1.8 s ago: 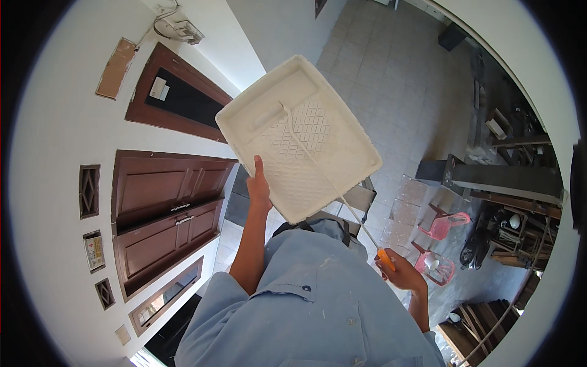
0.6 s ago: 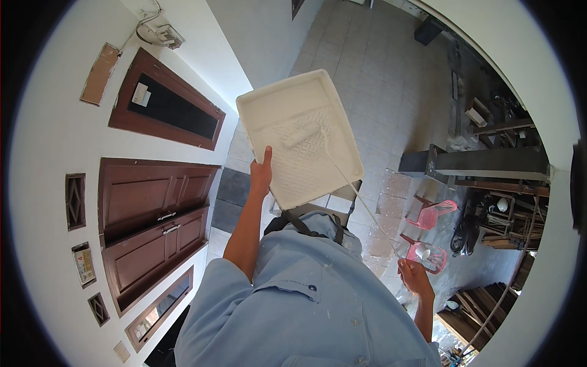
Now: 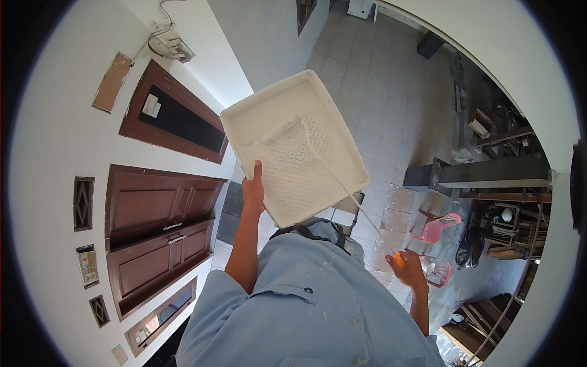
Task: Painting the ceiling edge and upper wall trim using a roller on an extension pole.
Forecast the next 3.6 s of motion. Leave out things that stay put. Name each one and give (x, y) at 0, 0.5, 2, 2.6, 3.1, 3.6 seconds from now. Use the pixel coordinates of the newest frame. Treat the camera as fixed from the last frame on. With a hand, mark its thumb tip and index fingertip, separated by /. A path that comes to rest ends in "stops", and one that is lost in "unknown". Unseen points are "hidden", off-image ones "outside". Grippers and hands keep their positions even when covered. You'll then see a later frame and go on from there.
long paint roller with orange handle: (339, 182) (332, 182) (338, 201) (331, 202) stops
left hand: (258, 161)/(261, 167) (258, 162)/(263, 168) (257, 166)/(265, 171) (234, 173)/(256, 165) (221, 171)/(250, 153) (246, 171)/(265, 167)
right hand: (388, 259)/(398, 265) (386, 257)/(395, 263) (376, 173)/(377, 165) (356, 175)/(359, 175) stops

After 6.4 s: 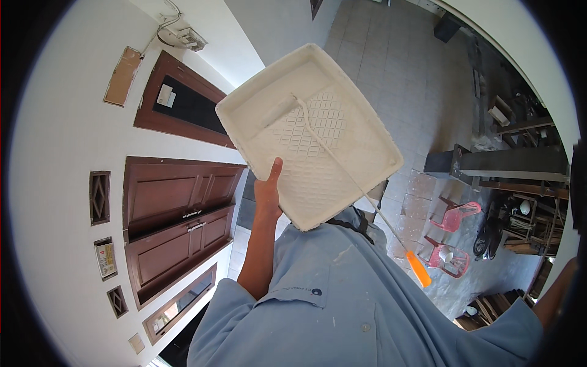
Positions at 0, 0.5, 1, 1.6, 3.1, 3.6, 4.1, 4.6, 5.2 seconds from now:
long paint roller with orange handle: (354, 181) (352, 175) (375, 175) (385, 166) (391, 179) (404, 185) (397, 189) (407, 192) (405, 190)

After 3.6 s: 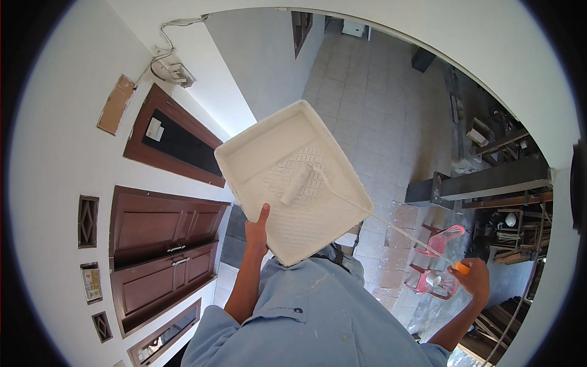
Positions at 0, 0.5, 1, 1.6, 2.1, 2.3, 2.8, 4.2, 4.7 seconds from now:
white paint tray: (293, 183) (293, 183) (294, 183) (293, 183) (292, 185) (293, 184) (294, 184) (299, 158) (307, 169)
long paint roller with orange handle: (378, 218) (371, 223) (381, 225) (378, 223) (373, 226) (364, 220) (379, 218) (336, 87) outside
left hand: (268, 205)/(267, 203) (268, 205)/(267, 204) (268, 205)/(268, 203) (268, 205)/(267, 203) (267, 206)/(266, 203) (268, 205)/(267, 203) (268, 205)/(266, 203) (260, 188)/(275, 183) (272, 200)/(292, 194)
right hand: (446, 271)/(456, 273) (449, 284)/(453, 284) (454, 279)/(458, 276) (449, 276)/(453, 273) (445, 280)/(447, 281) (445, 279)/(448, 276) (452, 273)/(459, 269) (376, 236)/(369, 238) (419, 215)/(399, 211)

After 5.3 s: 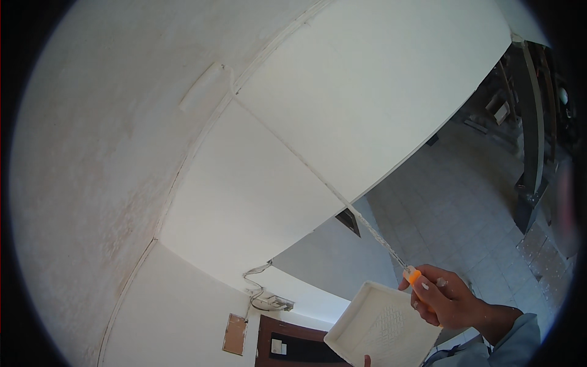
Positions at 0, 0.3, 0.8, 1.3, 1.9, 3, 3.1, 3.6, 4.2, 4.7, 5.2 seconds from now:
white paint tray: (385, 328) (388, 327) (387, 329) (389, 327) (391, 325) (388, 323) (389, 322) (387, 323) (389, 320) stops
long paint roller with orange handle: (316, 174) (314, 168) (311, 157) (330, 162) (365, 156) (391, 139) (390, 139) (366, 148) (381, 143) (391, 139) (365, 141)
left hand: (370, 351)/(397, 341) (372, 351)/(396, 342) (372, 353)/(394, 345) (374, 354)/(393, 346) (377, 351)/(392, 344) (372, 352)/(385, 347) (372, 352)/(386, 346) (372, 352)/(386, 346) (371, 352)/(386, 347) (372, 354)/(390, 347) (365, 353)/(373, 348)
right hand: (417, 280)/(399, 291) (402, 257)/(389, 271) (393, 231)/(384, 249) (434, 269)/(422, 280) (485, 303)/(471, 314) (495, 297)/(484, 309) (494, 295)/(483, 306) (471, 266)/(460, 279) (486, 280)/(475, 291) (488, 284)/(476, 295) (468, 259)/(458, 274)

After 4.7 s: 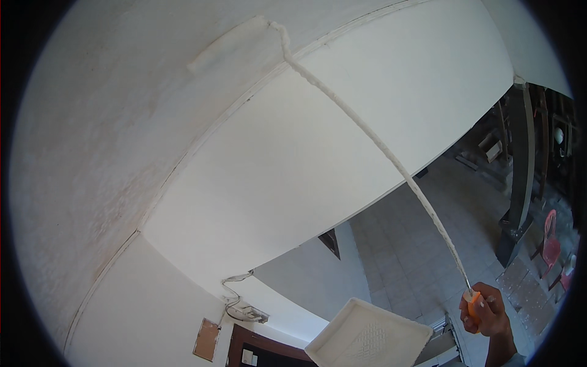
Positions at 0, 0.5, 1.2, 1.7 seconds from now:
long paint roller with orange handle: (394, 162) (371, 161) (377, 156) (378, 152)
left hand: outside/(369, 363) outside/(350, 364) (348, 365)/(363, 361) (348, 365)/(360, 362)
right hand: (475, 296)/(462, 307) (456, 273)/(445, 288) (458, 274)/(447, 287) (455, 265)/(443, 277)

